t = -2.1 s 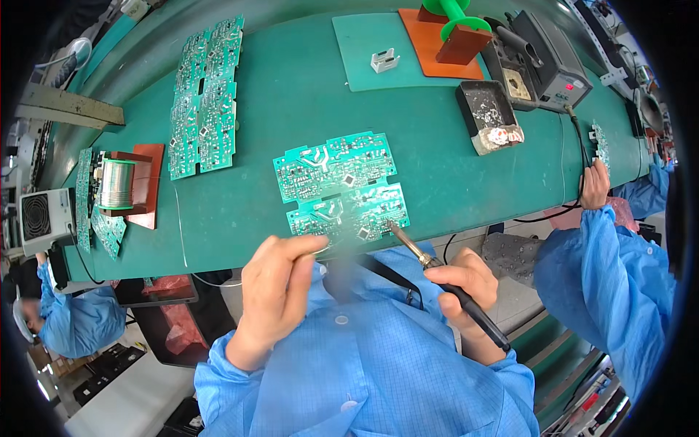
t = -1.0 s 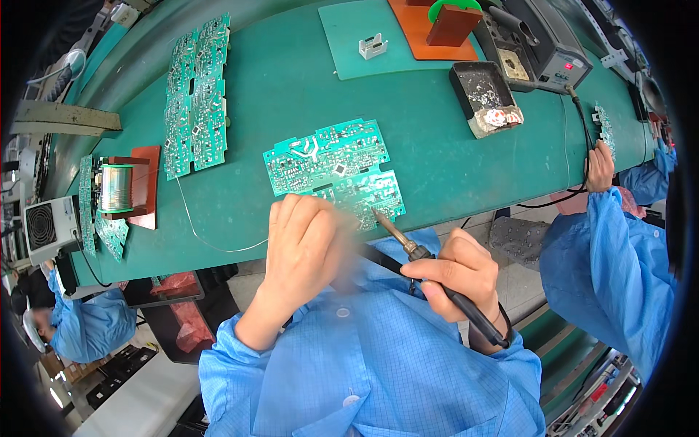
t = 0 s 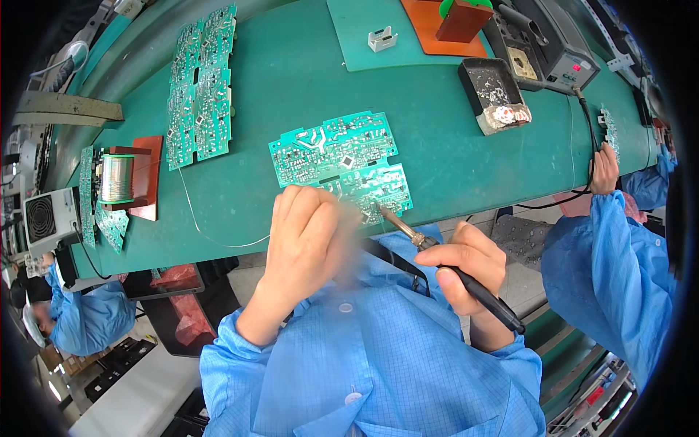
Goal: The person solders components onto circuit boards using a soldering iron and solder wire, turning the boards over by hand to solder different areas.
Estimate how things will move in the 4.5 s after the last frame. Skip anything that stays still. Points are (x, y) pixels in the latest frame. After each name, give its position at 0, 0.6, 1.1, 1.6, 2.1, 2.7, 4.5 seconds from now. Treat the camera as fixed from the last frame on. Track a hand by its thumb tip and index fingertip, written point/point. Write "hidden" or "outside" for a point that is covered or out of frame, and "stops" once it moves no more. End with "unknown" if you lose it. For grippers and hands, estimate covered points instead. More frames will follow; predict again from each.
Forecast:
green and white double circuit board panel: (342, 172) (342, 172) (340, 175) (330, 162) (308, 122) (326, 159) hidden
black-handled soldering iron: (449, 267) (459, 256) (431, 195) (433, 179) (427, 88) (436, 166) (462, 277)
thin silver solder wire strand: (212, 240) (193, 246) (195, 214) stops
left hand: (348, 217)/(348, 213) (312, 233)/(310, 230) (308, 256)/(304, 236) (305, 226)/(303, 196) (323, 137)/(289, 107) (329, 187)/(311, 171) unknown
right hand: (438, 275)/(427, 254) (457, 280)/(444, 250) (411, 214)/(411, 192) (395, 203)/(409, 183) (382, 107)/(392, 66) (403, 196)/(411, 154) (448, 297)/(440, 254)

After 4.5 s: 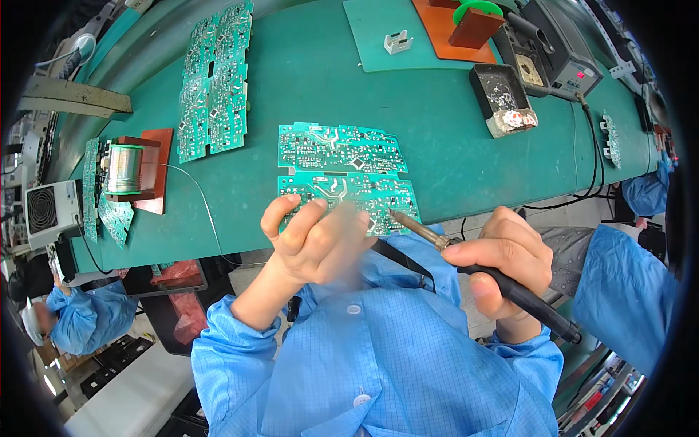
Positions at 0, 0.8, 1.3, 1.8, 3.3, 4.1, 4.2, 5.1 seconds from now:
green and white double circuit board panel: hidden (344, 176) (344, 176) (344, 175) (345, 175) (344, 89) (344, 90) (339, 72)
black-handled soldering iron: (478, 269) (472, 267) (472, 265) (476, 266) (497, 256) (463, 77) (461, 76) (477, 58)
right hand: (467, 287)/(456, 248) (458, 290)/(447, 250) (456, 273)/(451, 248) (458, 274)/(453, 249) (495, 273)/(480, 238) (411, 66)/(413, 30) (411, 65)/(413, 29) (434, 53)/(442, 17)

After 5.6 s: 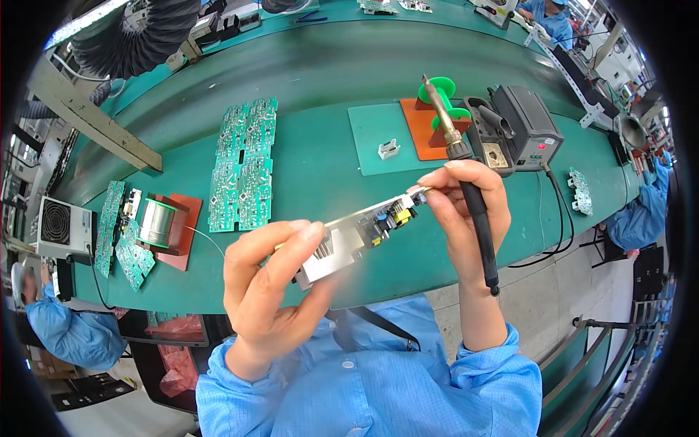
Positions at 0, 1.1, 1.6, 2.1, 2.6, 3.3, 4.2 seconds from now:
green and white double circuit board panel: (355, 233) (349, 230) (347, 229) (355, 239) (354, 240) (348, 257) (350, 255)
black-handled soldering iron: (467, 177) (467, 199) (452, 185) (443, 173) (440, 176) (427, 208) (449, 225)
left hand: (325, 267)/(316, 226) (313, 261)/(290, 235) (317, 254)/(284, 205) (324, 251)/(302, 190) (325, 250)/(279, 189) (328, 265)/(326, 241) (319, 275)/(308, 277)
right hand: (429, 196)/(447, 164) (426, 228)/(450, 211) (418, 206)/(433, 170) (408, 181)/(404, 141) (404, 184)/(399, 143) (398, 241)/(405, 193) (413, 261)/(439, 214)

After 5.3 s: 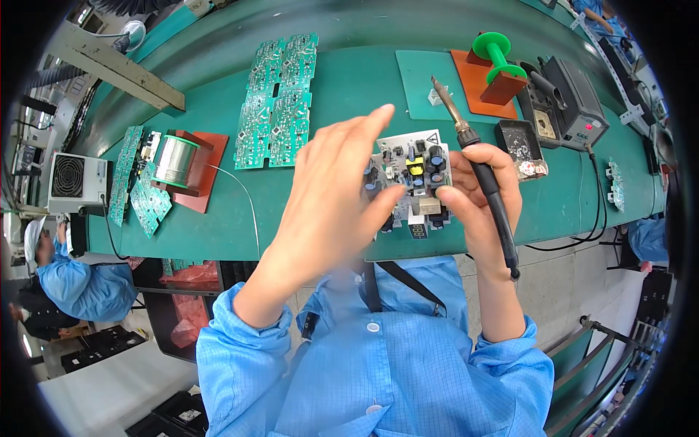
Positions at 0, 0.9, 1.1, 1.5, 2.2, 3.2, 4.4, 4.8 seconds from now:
green and white double circuit board panel: (402, 180) (396, 193) (382, 212) (355, 230) (355, 232) (355, 233) hidden (353, 232)
black-handled soldering iron: (481, 170) (475, 179) (467, 217) (466, 251) (455, 263) (433, 313) (456, 261) (455, 263)
left hand: (383, 187)/(390, 109) (383, 196)/(370, 162) (357, 231)/(365, 217) (341, 255)/(344, 259) (341, 262)/(346, 261) (341, 267)/(346, 266) unknown
right hand: (443, 193)/(468, 145) (430, 216)/(458, 180) (429, 263)/(452, 234) (481, 266)/(461, 246) (453, 269)/(442, 253) (415, 327)/(419, 307) (448, 265)/(438, 257) (445, 270)/(434, 261)

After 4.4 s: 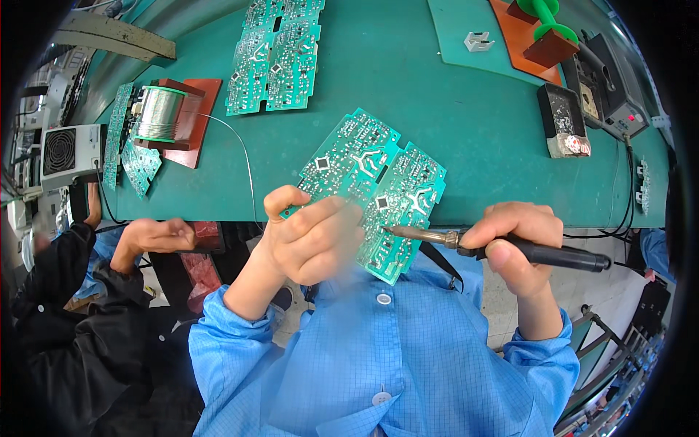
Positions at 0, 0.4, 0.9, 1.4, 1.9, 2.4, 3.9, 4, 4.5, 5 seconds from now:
green and white double circuit board panel: hidden (369, 193) (369, 194) (369, 194) (368, 194) (367, 194) (472, 196) (472, 198) (471, 201) (460, 190)
black-handled soldering iron: (494, 246) (492, 249) (495, 246) (465, 294) (454, 303) (451, 303) (584, 160) (588, 158) (578, 156) (557, 156)
right hand: (484, 251)/(472, 237) (480, 257)/(467, 242) (480, 250)/(467, 238) (449, 308)/(449, 288) (436, 307)/(435, 295) (435, 310)/(434, 294) (570, 182)/(589, 132) (577, 196)/(593, 136) (571, 180)/(573, 136) (544, 167)/(558, 130)

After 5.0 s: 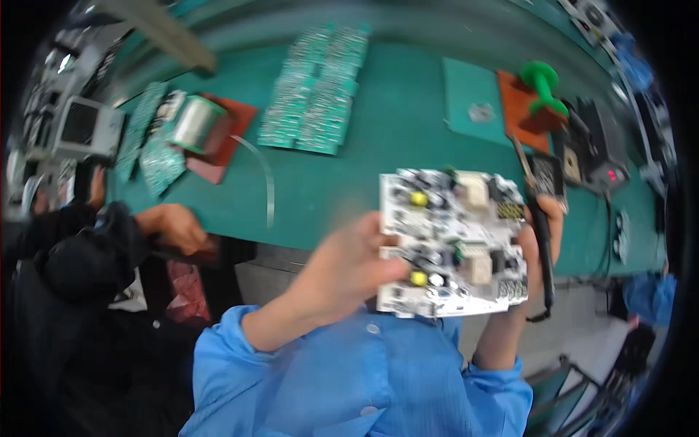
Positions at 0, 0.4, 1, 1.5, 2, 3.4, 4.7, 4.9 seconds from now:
green and white double circuit board panel: (452, 243) (469, 219) (466, 222) (443, 247) (457, 254) (448, 233) (419, 229) (414, 228)
black-handled soldering iron: (537, 219) (537, 215) (535, 216) (538, 222) (542, 227) (522, 220) (534, 252) (532, 252)
left hand: (403, 264)/(414, 215) (227, 179)/(201, 157) (234, 186)/(209, 172) (375, 265)/(388, 196) (394, 259)/(408, 201) (384, 231)/(401, 188) (346, 231)/(382, 192) (346, 233)/(384, 193)
right hand: (524, 228)/(542, 196) (523, 218)/(536, 194) (520, 215)/(527, 198) (515, 236)/(535, 200) (527, 243)/(540, 208) (508, 224)/(516, 198) (525, 243)/(528, 238) (523, 243)/(527, 238)

